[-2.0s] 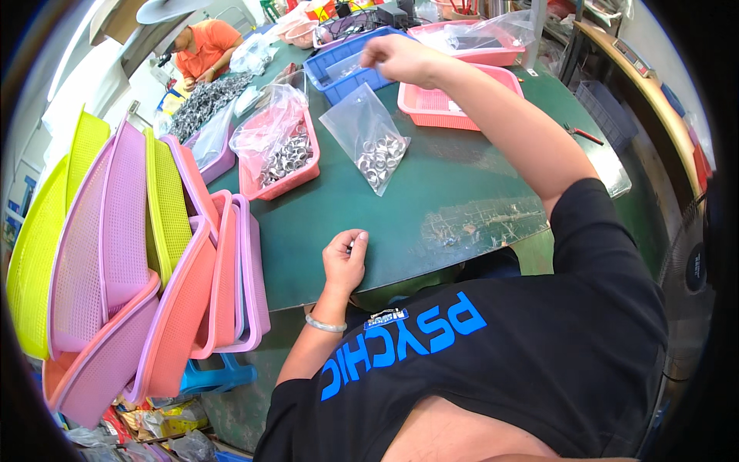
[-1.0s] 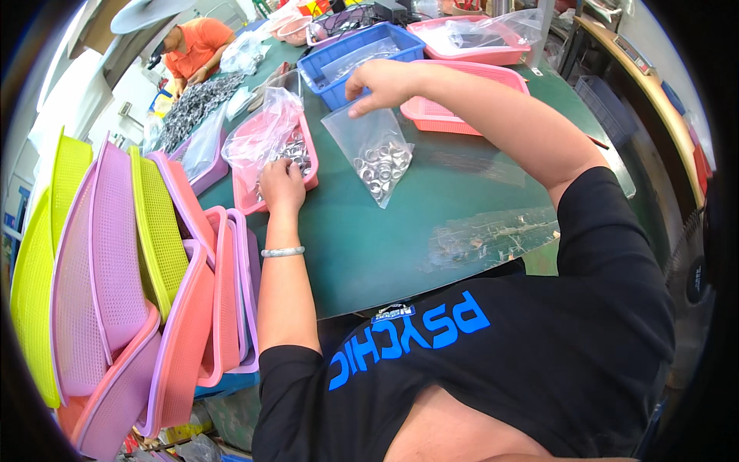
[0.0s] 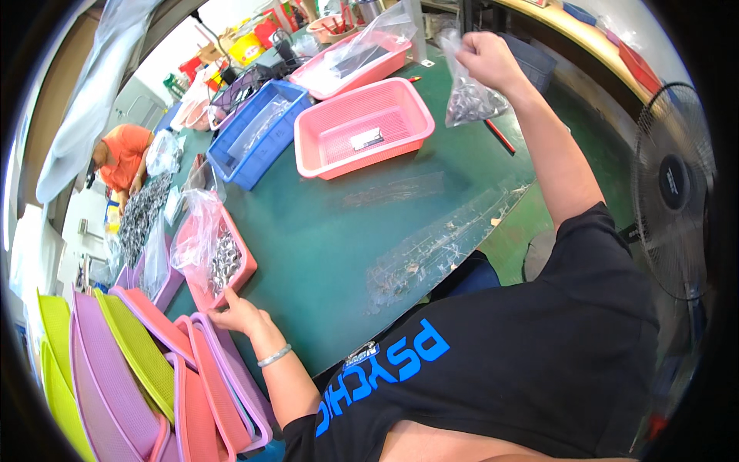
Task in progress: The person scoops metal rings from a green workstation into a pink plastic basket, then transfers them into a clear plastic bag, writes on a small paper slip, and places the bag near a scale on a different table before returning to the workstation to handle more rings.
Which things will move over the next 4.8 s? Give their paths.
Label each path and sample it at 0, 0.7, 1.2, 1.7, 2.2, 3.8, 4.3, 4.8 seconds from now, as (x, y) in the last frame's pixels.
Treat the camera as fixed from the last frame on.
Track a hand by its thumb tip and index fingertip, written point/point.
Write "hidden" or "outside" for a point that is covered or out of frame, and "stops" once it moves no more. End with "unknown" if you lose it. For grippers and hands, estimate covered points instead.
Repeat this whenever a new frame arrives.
pink plastic basket: (216, 256) (218, 248) (234, 252) (245, 222) (250, 212) (224, 219) (208, 197) (367, 110)
large empty clear plastic bag: (201, 231) (201, 231) (219, 199) (340, 257) (341, 262) (415, 210) (415, 212) (404, 218)
heap of silver metal rings: (224, 261) (230, 247) (242, 266) (261, 236) (280, 220) (304, 232) stops
left hand: (222, 283)/(209, 292) (235, 265)/(234, 263) (249, 286)/(211, 282) (268, 269)/(222, 275) (287, 253)/(240, 263) (251, 268)/(211, 276) (202, 245)/(182, 244) (309, 126)/(316, 132)
right hand: (461, 53)/(471, 59) (247, 197)/(230, 176) (247, 151)/(246, 148) (377, 217)/(372, 204) (370, 253)/(365, 217) (444, 154)/(452, 140) (438, 133)/(453, 107) (447, 175)/(447, 146)

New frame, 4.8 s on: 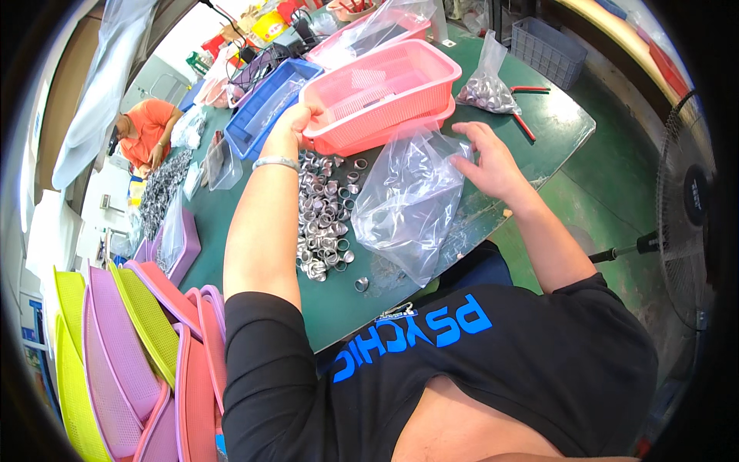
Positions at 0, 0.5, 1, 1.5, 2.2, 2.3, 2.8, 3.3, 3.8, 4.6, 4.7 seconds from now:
pink plastic basket: (379, 90) (381, 95) (320, 81) (181, 179) (221, 225) (225, 220) stops
pink plastic basket: (383, 129) (387, 107) (323, 100) (186, 193) (225, 231) (230, 226) stops
large empty clear plastic bag: (410, 202) (421, 192) (448, 180) (436, 184) (403, 186) (405, 177) (414, 131) (371, 117) (373, 131) stops
silver metal ring: (361, 284) (361, 284) (361, 284) (361, 284) (361, 284) (361, 284) (361, 284) (361, 284) (361, 284) (385, 248) hidden
left hand: (319, 106)/(327, 112) (317, 104)/(317, 106) (248, 114)/(248, 114) (174, 236)/(167, 232) (217, 253)/(224, 251) (226, 253)/(236, 252) (287, 230)/(277, 229) (305, 251)/(283, 235) (339, 296)/(318, 277) (341, 299)/(329, 285) (341, 299)/(328, 285)
right hand: (457, 160)/(458, 130) (475, 152)/(475, 144) (494, 134)/(494, 119) (478, 135)/(479, 109) (452, 151)/(456, 114) (452, 157)/(454, 119) (463, 120)/(468, 117) (391, 131)/(385, 96) (375, 261)/(359, 230) (374, 253)/(363, 237) (365, 252)/(350, 237)

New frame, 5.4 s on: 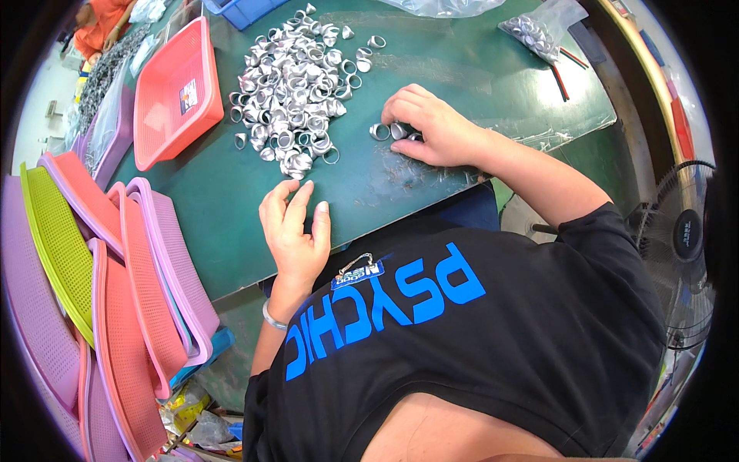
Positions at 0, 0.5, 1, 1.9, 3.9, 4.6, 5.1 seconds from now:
right hand: (400, 145)/(390, 124) (417, 132)/(396, 108) (401, 144)/(378, 104) (413, 120)/(406, 109) (420, 90)/(413, 83) (372, 62)/(367, 55) (345, 78)/(324, 67)

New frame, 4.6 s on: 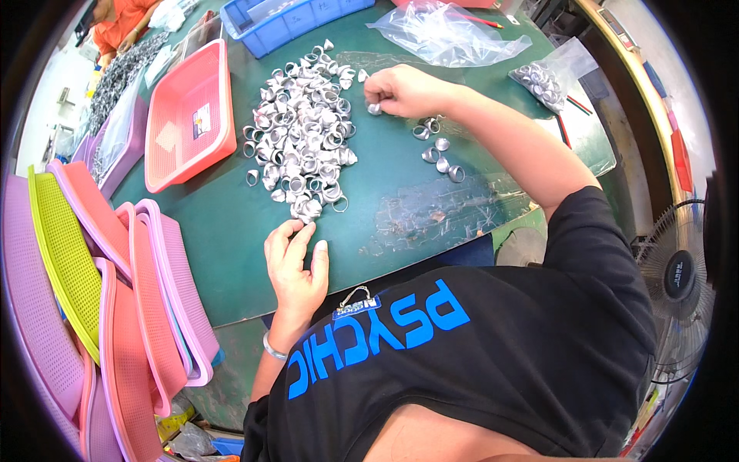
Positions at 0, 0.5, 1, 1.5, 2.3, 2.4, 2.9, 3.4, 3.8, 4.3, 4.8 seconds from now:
right hand: (386, 108)/(381, 101) (358, 123)/(339, 110) (396, 124)/(392, 113) (351, 85)/(349, 77) (388, 85)/(378, 67) (348, 78)/(333, 57) (385, 70)/(373, 62) (369, 56)/(356, 48) (331, 70)/(314, 62) (396, 57)/(392, 54) (326, 69)/(309, 64)

